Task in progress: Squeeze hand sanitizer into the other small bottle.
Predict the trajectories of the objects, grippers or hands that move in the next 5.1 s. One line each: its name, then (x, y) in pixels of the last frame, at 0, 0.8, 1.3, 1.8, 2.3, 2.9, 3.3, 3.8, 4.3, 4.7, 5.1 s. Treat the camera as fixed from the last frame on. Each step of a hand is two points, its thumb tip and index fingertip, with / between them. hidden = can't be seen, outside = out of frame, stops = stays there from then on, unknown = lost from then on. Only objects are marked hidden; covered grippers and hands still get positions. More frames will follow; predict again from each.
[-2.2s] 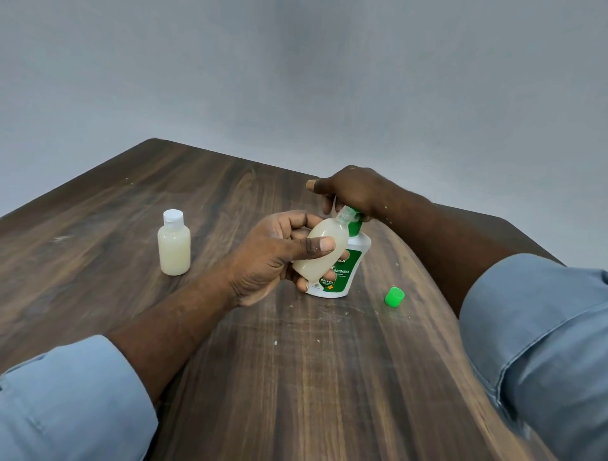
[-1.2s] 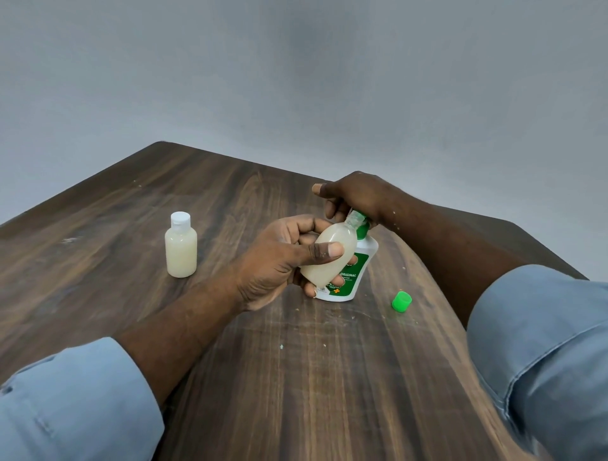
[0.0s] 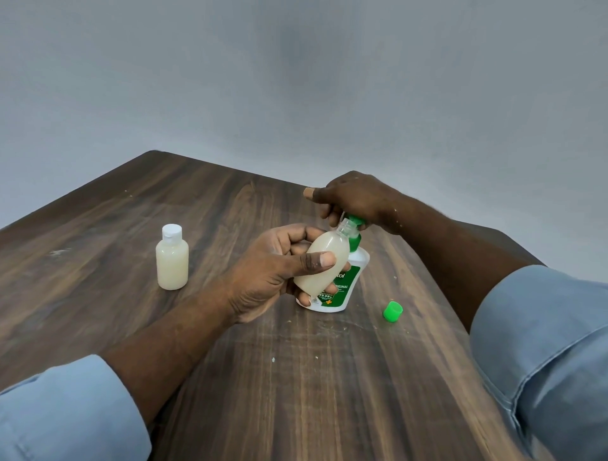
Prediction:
right hand: (305, 188)/(322, 217) (301, 177)/(314, 213) (298, 196)/(313, 222) (299, 196)/(314, 219) (299, 202)/(315, 222) (301, 201)/(316, 223) (300, 201)/(316, 225) (299, 202)/(317, 226) (301, 199)/(317, 223) stops

